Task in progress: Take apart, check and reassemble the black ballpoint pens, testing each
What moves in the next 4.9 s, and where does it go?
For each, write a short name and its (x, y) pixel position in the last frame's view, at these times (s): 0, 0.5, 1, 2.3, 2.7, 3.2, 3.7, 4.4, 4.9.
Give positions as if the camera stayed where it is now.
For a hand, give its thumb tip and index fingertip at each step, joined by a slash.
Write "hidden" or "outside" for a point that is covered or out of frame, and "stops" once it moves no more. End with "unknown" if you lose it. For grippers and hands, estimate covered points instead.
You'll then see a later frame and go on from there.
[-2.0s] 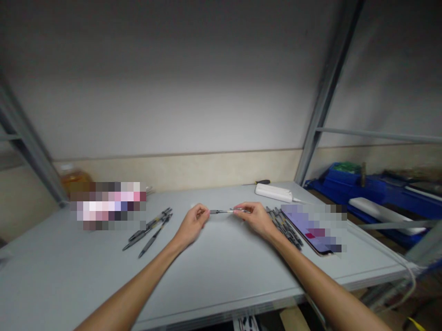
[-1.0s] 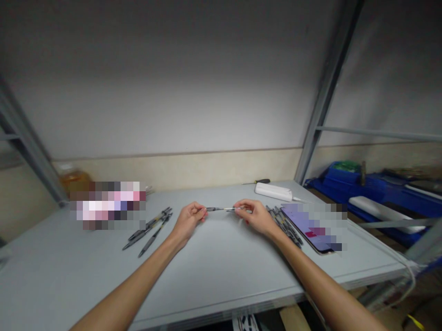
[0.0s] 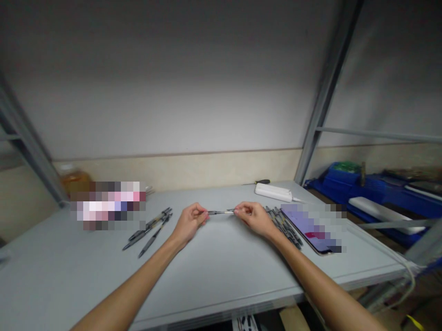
black ballpoint pen: (225, 211) (228, 214) (227, 215) (229, 219) (237, 212) (248, 205) (248, 199) (247, 201) (255, 221)
left hand: (211, 213)/(206, 214) (214, 213)/(212, 213) (211, 216)/(210, 222) (213, 217)/(217, 222) (224, 226)/(225, 223) (219, 224)/(219, 229) (216, 225)/(216, 232) (216, 226)/(215, 234) (210, 223)/(209, 230)
right hand: (234, 211)/(235, 215) (233, 211)/(234, 221) (234, 213)/(232, 222) (233, 214)/(234, 226) (242, 196)/(240, 198) (250, 180)/(255, 189) (250, 172)/(254, 184) (248, 173)/(249, 183) (243, 208)/(247, 213)

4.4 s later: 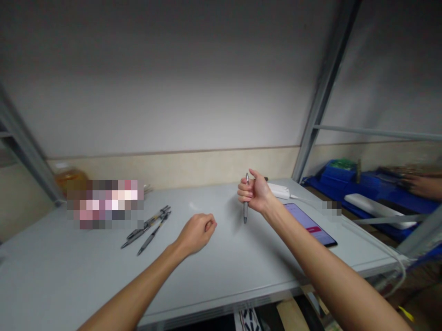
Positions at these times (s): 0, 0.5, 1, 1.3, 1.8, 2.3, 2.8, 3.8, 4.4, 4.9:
black ballpoint pen: (246, 198) (254, 217) (265, 221) stops
black ballpoint pen: (153, 234) (153, 234) (153, 234) (170, 231) (195, 226) (217, 222) (222, 210) (221, 216) stops
left hand: (215, 223)/(215, 231) (209, 220)/(208, 227) (182, 217)/(186, 210) (171, 217)/(177, 210) (168, 217)/(176, 212) (212, 223)/(215, 218) (205, 212)/(207, 211) (218, 218)/(214, 222) (218, 217)/(218, 218) (212, 209)/(212, 223)
right hand: (247, 170)/(248, 181) (242, 205)/(246, 210) (257, 209)/(258, 207) (263, 209)/(255, 200) (261, 209)/(254, 200) (222, 224)/(219, 216) (231, 208)/(232, 215) (223, 218)/(228, 222) (227, 210)/(232, 215) (228, 211)/(233, 214)

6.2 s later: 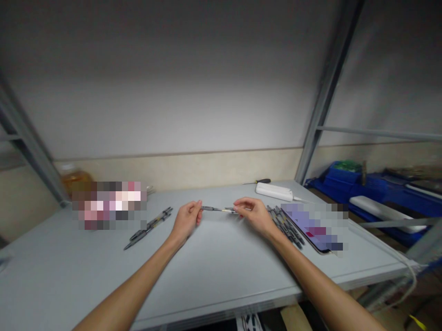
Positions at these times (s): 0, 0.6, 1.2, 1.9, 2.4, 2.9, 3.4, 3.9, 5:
black ballpoint pen: (222, 210) (219, 207) (219, 208) (221, 207) (223, 211) (223, 209) (224, 210) (230, 212) (245, 198)
left hand: (203, 201)/(201, 215) (199, 201)/(195, 220) (200, 201)/(197, 221) (206, 206)/(202, 209) (208, 208)/(204, 210) (208, 209)/(204, 210) (211, 210)/(210, 211) (212, 215)/(218, 215) (213, 220)/(212, 228)
right hand: (233, 208)/(234, 206) (234, 209)/(233, 205) (233, 209)/(232, 205) (232, 207)/(231, 211) (233, 204)/(236, 222) (233, 205)/(235, 218) (232, 210)/(230, 211) (235, 210)/(240, 216) (246, 167)/(248, 178)

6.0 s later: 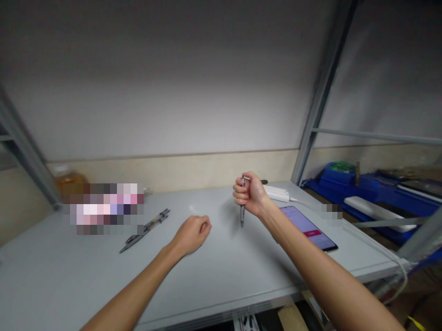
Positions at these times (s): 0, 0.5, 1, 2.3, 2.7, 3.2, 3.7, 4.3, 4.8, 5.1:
black ballpoint pen: (243, 200) (249, 213) (259, 221) stops
black ballpoint pen: (140, 236) (140, 236) (140, 236) (163, 231) (204, 225) (218, 215) (223, 218) (222, 222) (222, 222) (223, 217)
left hand: (210, 225)/(209, 233) (210, 226)/(210, 233) (196, 220)/(199, 218) (178, 221)/(187, 217) (216, 228)/(219, 226) (203, 217)/(203, 217) (219, 223)/(222, 217) (219, 218)/(216, 234) (215, 217)/(213, 232) (214, 218)/(213, 216)
right hand: (241, 175)/(243, 183) (237, 205)/(237, 208) (253, 207)/(252, 205) (229, 223)/(224, 222) (217, 228)/(217, 225) (232, 212)/(232, 211) (227, 219)/(231, 225) (223, 216)/(228, 221) (225, 215)/(230, 220) (224, 218)/(229, 215)

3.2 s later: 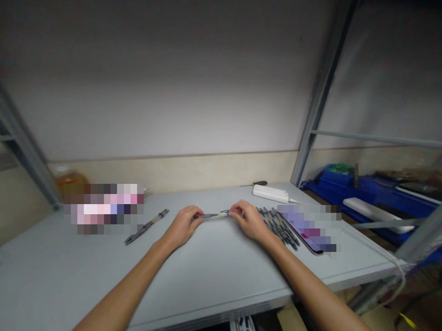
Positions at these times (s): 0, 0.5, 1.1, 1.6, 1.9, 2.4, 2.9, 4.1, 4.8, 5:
black ballpoint pen: (218, 215) (223, 218) (222, 222) (222, 222) (223, 217) (221, 210) (218, 210) (214, 212) (219, 205) (216, 205)
left hand: (203, 217)/(203, 218) (219, 223)/(222, 218) (219, 219)/(215, 235) (215, 217)/(213, 232) (214, 218)/(213, 216) (207, 210)/(204, 212) (200, 204)/(198, 217) (198, 203)/(188, 223) (202, 204)/(200, 214) (198, 201)/(195, 216)
right hand: (232, 212)/(231, 211) (227, 220)/(230, 225) (223, 216)/(227, 221) (225, 216)/(230, 220) (224, 218)/(229, 216) (227, 212)/(227, 208) (231, 207)/(229, 214) (231, 211)/(227, 212) (236, 204)/(235, 202) (236, 205)/(235, 202)

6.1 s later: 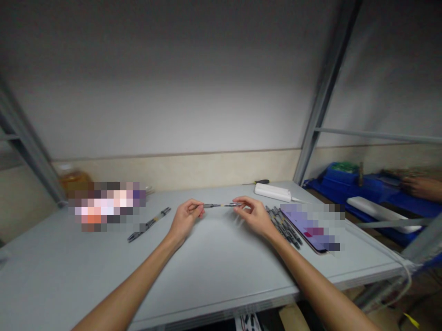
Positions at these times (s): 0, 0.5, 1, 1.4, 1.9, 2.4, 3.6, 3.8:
black ballpoint pen: (222, 205) (222, 208) (223, 212) (222, 210) (227, 212) (229, 208) (239, 208) (244, 209)
left hand: (206, 206)/(204, 207) (206, 207)/(204, 208) (208, 209)/(205, 210) (207, 208)/(204, 213) (208, 214)/(210, 216) (216, 219)/(218, 221) (226, 223)/(226, 221) (222, 220)/(220, 225)
right hand: (234, 207)/(233, 203) (232, 209)/(232, 212) (232, 209)/(235, 221) (231, 213)/(229, 208) (234, 206)/(238, 217) (240, 199)/(243, 208) (244, 184)/(237, 189) (247, 181)/(248, 195)

